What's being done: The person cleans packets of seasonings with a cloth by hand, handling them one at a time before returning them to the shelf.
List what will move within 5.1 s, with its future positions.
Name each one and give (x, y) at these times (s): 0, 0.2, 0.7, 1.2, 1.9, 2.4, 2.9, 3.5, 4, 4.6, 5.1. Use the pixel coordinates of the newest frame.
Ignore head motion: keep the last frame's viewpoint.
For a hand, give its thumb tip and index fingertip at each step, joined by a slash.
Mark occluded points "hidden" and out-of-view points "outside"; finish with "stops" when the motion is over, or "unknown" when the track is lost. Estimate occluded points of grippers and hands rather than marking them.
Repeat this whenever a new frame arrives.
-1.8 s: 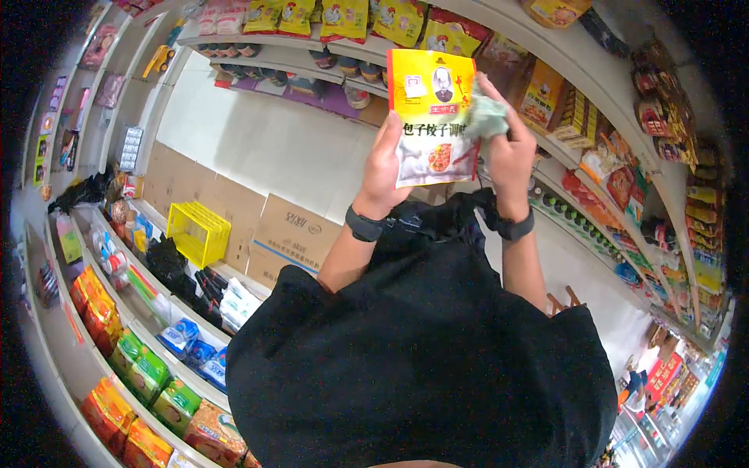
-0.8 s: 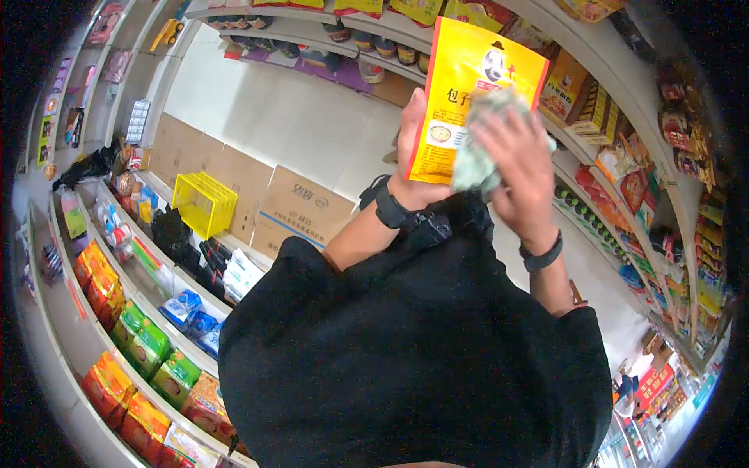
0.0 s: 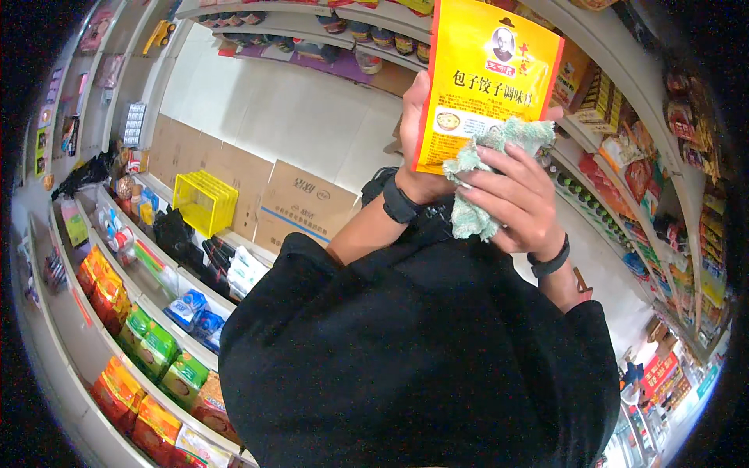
yellow dumpling seasoning packet: (486, 91) (488, 91) (490, 92) (474, 87) (479, 86) (474, 87) (473, 88) (472, 87) (474, 88) (467, 84) (468, 78)
pale green cloth: (489, 171) (509, 163) (475, 156) (484, 165) (468, 183) (471, 191) (472, 194) (477, 192) (491, 192) (481, 190) (477, 188)
left hand: (402, 71)/(480, 58) (404, 70)/(484, 56) (426, 69)/(493, 63) (397, 71)/(471, 52) (413, 74)/(477, 62) (410, 69)/(489, 55) (415, 70)/(490, 57) (407, 74)/(481, 54) (407, 74)/(484, 59) (400, 68)/(480, 51) (396, 70)/(463, 51)
right hand: (491, 209)/(471, 186) (510, 199)/(497, 172) (491, 187)/(465, 161) (490, 193)/(475, 171) (469, 209)/(456, 187) (474, 213)/(462, 191) (481, 214)/(466, 190) (483, 213)/(471, 189) (497, 207)/(488, 181) (487, 202)/(476, 178) (485, 202)/(470, 181)

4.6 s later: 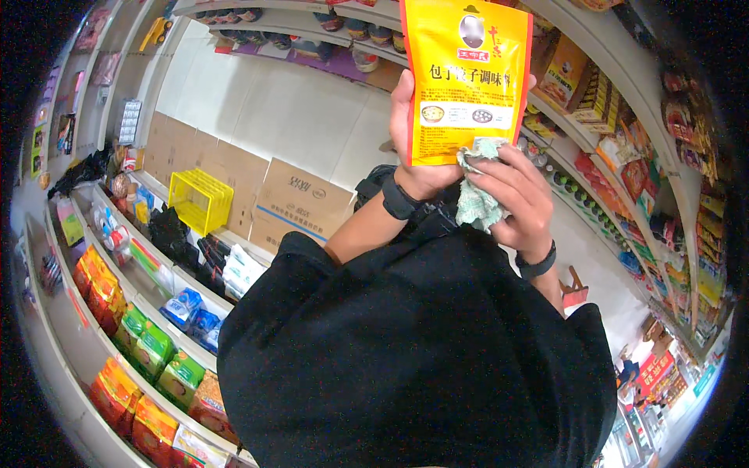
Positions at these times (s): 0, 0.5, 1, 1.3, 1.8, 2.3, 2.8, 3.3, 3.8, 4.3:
yellow dumpling seasoning packet: (467, 82) (468, 77) (471, 79) (486, 85) (479, 86) (478, 94) (486, 103) (487, 105) (492, 106) (498, 118)
pale green cloth: (480, 187) (476, 185) (475, 182) (449, 188) (488, 164) (462, 183) (456, 200) (473, 173) (532, 170) (502, 130)
left hand: (400, 66)/(480, 50) (396, 68)/(463, 50) (414, 64)/(479, 50) (424, 67)/(493, 59) (413, 72)/(480, 55) (426, 72)/(497, 66) (439, 76)/(505, 77) (438, 83)/(507, 80) (428, 79)/(497, 71) (445, 103)/(499, 95)
right hand: (485, 200)/(475, 175) (483, 200)/(468, 179) (479, 197)/(467, 175) (455, 204)/(440, 183) (492, 181)/(482, 153) (474, 194)/(460, 167) (473, 207)/(452, 183) (478, 188)/(464, 160) (537, 166)/(538, 139) (521, 147)/(511, 105)

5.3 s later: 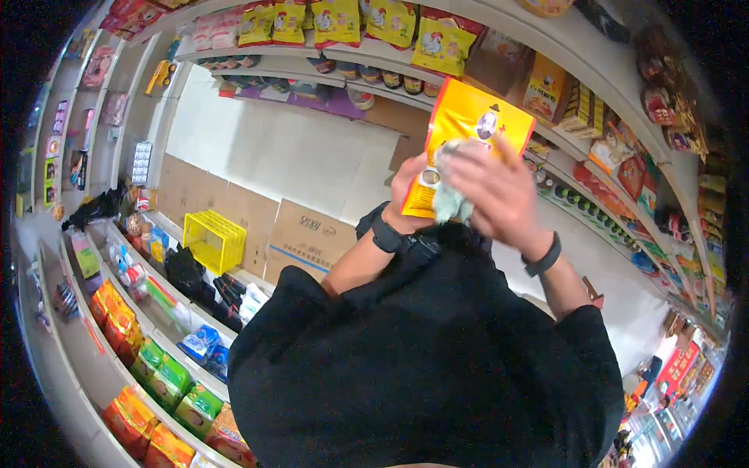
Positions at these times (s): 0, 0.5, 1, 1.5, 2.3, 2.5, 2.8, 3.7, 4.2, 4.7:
yellow dumpling seasoning packet: (466, 150) (474, 193) (480, 200) (481, 202) (483, 202) (484, 202) (482, 201) (494, 179) (508, 179) (507, 177)
pale green cloth: (456, 181) (517, 172) (543, 191) (547, 194) (550, 193) (550, 193) (551, 192) (564, 165) (581, 153) (580, 148)
left hand: (414, 154)/(458, 144) (464, 188)/(478, 158) (466, 164)/(481, 180) (472, 173)/(486, 180) (475, 168)/(481, 186) (475, 166)/(484, 183) (474, 165)/(484, 182) (458, 146)/(485, 154) (459, 183)/(488, 182) (456, 190)/(493, 185)
right hand: (479, 193)/(453, 175) (535, 166)/(526, 135) (544, 174)/(538, 154) (549, 178)/(543, 155) (552, 181)/(545, 154) (554, 184)/(543, 155) (552, 178)/(545, 154) (567, 156)/(562, 131) (582, 152)/(572, 128) (584, 151)/(573, 123)

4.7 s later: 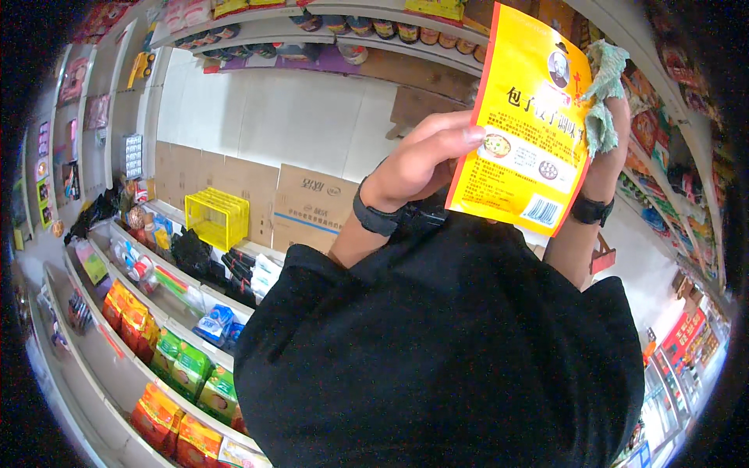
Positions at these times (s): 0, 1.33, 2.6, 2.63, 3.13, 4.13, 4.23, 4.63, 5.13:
yellow dumpling seasoning packet: (529, 121) (532, 129) (516, 117) (515, 117) (515, 86) (480, 102) (482, 105) (502, 84) (501, 83)
pale green cloth: (604, 94) (605, 105) (592, 93) (592, 93) (596, 95) (540, 105) (542, 110) (553, 112) (543, 129)
left hand: (476, 134)/(515, 129) (483, 147)/(516, 129) (472, 123)/(498, 109) (471, 122)/(497, 109) (470, 106)/(492, 95) (476, 117)/(476, 104) (477, 118)/(478, 105) (478, 122)/(477, 111) (472, 120)/(473, 110)
right hand: (609, 97)/(594, 66) (610, 103)/(597, 89) (597, 95)/(586, 84) (598, 94)/(587, 84) (600, 97)/(582, 78) (494, 115)/(496, 90) (493, 117)/(495, 92) (512, 107)/(514, 89) (500, 129)/(500, 107)

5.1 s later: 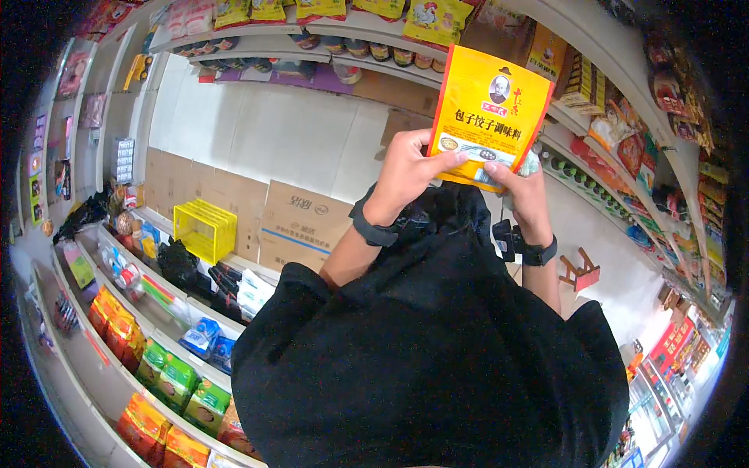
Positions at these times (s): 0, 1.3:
pale green cloth: (528, 165) (493, 53)
left hand: (459, 156)/(461, 145) (449, 96)/(448, 81)
right hand: (486, 165)/(487, 142) (492, 45)/(496, 37)

